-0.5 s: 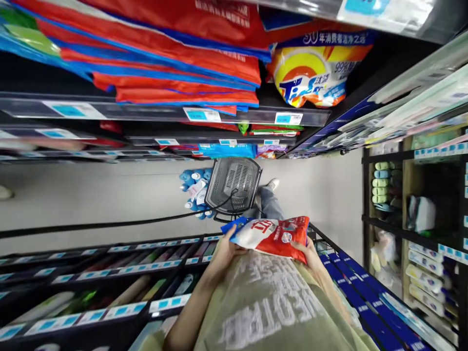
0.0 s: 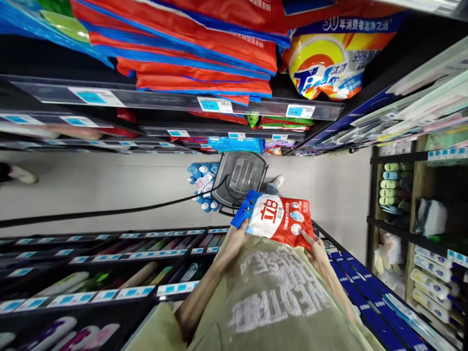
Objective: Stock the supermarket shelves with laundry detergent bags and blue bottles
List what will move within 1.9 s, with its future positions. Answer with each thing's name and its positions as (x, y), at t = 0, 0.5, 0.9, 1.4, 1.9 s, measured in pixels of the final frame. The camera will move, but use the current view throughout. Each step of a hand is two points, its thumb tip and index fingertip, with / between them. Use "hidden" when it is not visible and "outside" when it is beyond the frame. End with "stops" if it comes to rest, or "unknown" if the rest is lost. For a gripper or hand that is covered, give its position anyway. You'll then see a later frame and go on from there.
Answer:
red, white and blue Liby detergent bag: (274, 218) (271, 234) (266, 223) (293, 239) (287, 221)
right hand: (303, 237)/(307, 242) (304, 240)/(307, 244) (327, 223)/(316, 209) (286, 207)/(281, 203) (321, 203)/(318, 190)

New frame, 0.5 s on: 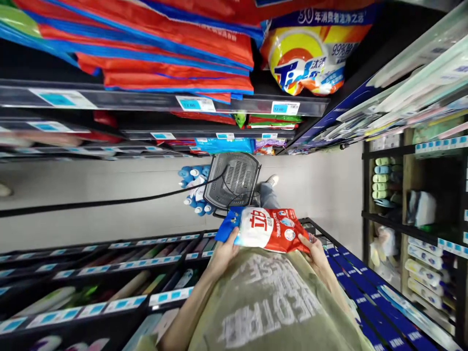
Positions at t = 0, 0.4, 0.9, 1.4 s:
red, white and blue Liby detergent bag: (265, 229) (258, 218) (287, 234) (277, 215)
left hand: (241, 225)/(231, 242) (278, 241)/(267, 255) unknown
right hand: (299, 233)/(302, 238) (320, 215)/(309, 202) (279, 202)/(274, 198) (311, 195)/(309, 182)

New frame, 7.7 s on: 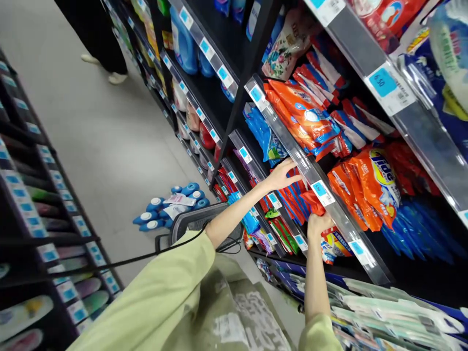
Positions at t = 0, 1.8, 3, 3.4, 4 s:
red, white and blue Liby detergent bag: (313, 202) hidden hidden (313, 213) (313, 212)
left hand: (304, 177)/(306, 164) (298, 183)/(300, 187) (293, 208)/(308, 199) (302, 205)/(308, 197) (292, 212)/(311, 206)

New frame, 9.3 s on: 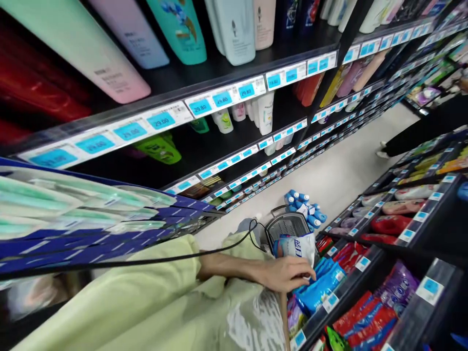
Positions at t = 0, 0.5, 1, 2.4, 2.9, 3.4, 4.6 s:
white and blue detergent refill pouch: hidden (299, 263) (287, 249) (309, 304) (323, 299) (308, 297) (313, 238)
left hand: (312, 284)/(319, 283) (301, 255)/(309, 237) (301, 252)/(302, 248) unknown

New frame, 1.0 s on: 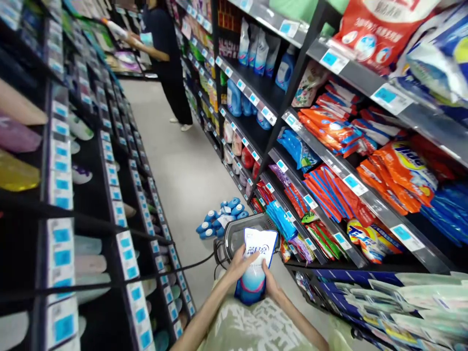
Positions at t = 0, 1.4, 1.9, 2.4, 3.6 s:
white and blue detergent refill pouch: (256, 263) (290, 248) (288, 239) (287, 247) (249, 242)
right hand: (263, 258)/(249, 261) (295, 248)/(293, 246) (305, 222)/(297, 216) (294, 229)/(289, 228) (271, 236)/(270, 232)

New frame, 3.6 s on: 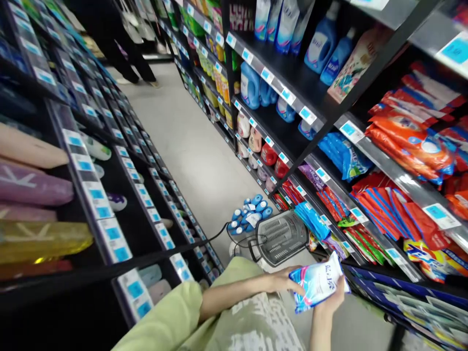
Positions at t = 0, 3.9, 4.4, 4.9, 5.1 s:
white and blue detergent refill pouch: (318, 284) (219, 157) (207, 157) (223, 125) (223, 90)
left hand: (306, 298)/(312, 280) (195, 148)/(209, 156) (187, 145)/(204, 156) (188, 115)/(214, 112) (200, 86)/(219, 95)
right hand: (336, 272)/(330, 263) (240, 165)/(241, 161) (225, 167)/(228, 162) (238, 115)/(236, 117) (231, 87)/(235, 96)

